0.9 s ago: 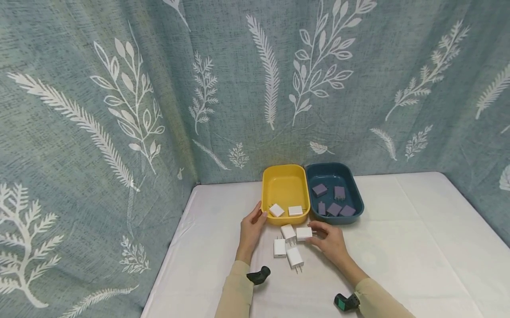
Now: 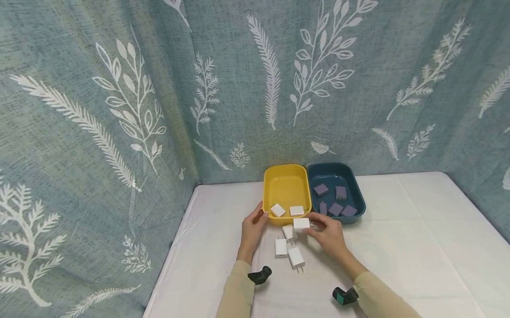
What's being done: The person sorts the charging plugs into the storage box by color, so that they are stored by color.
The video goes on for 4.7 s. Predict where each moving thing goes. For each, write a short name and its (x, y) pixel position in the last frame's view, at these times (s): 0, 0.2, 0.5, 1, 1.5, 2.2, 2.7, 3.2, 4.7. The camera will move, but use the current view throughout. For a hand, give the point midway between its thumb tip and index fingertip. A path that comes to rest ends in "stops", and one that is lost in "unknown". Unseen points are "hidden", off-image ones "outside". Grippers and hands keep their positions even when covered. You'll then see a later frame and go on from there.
white charging plug: (301, 224) (300, 222) (300, 216) (300, 210) (300, 203) (299, 195) (298, 190) (288, 195) (288, 195)
right hand: (294, 221) (293, 218) (292, 213) (293, 207) (292, 201) (290, 193) (290, 188) (294, 185) (289, 206)

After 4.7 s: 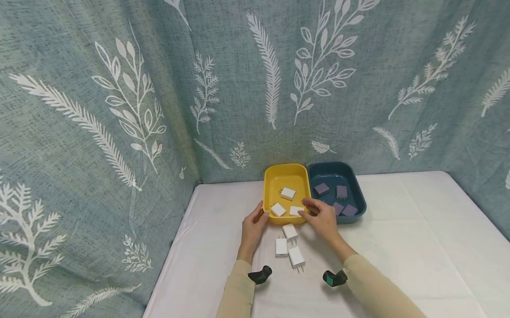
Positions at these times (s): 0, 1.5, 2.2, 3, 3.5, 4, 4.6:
right hand: (289, 205) (282, 224) (280, 227) (279, 227) (284, 229) stops

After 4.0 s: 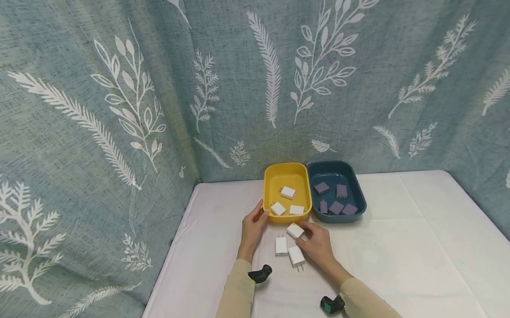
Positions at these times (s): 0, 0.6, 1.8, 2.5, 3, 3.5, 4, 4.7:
white charging plug: (295, 231) (294, 233) (294, 224) (295, 211) (298, 204) (300, 199) (300, 195) (299, 194)
right hand: (287, 228) (285, 230) (287, 223) (288, 211) (290, 204) (291, 198) stops

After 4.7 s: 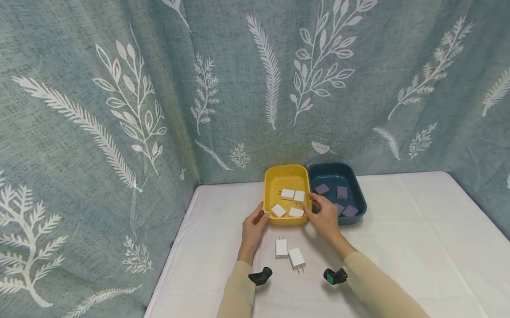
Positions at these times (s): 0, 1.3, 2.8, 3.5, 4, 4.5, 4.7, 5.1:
white charging plug: (296, 258) (296, 258) (297, 258) (294, 243) (292, 225) (289, 211) (289, 208) (287, 201)
right hand: (293, 199) (285, 234) (283, 251) (282, 237) (280, 221) (277, 207) (278, 203) (276, 196)

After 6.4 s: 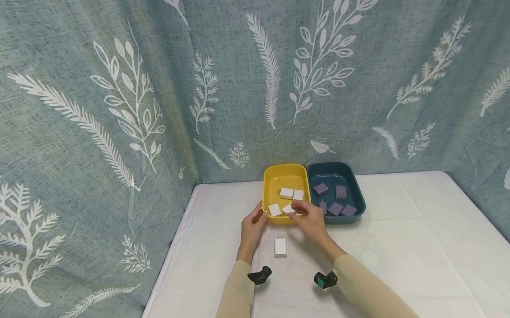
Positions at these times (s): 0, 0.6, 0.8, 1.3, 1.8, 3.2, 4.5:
white charging plug: (280, 247) (280, 247) (280, 247) (281, 247) (281, 246) (281, 214) hidden
right hand: (278, 207) (274, 223) (271, 229) (268, 240) (270, 242) (273, 209) (274, 188)

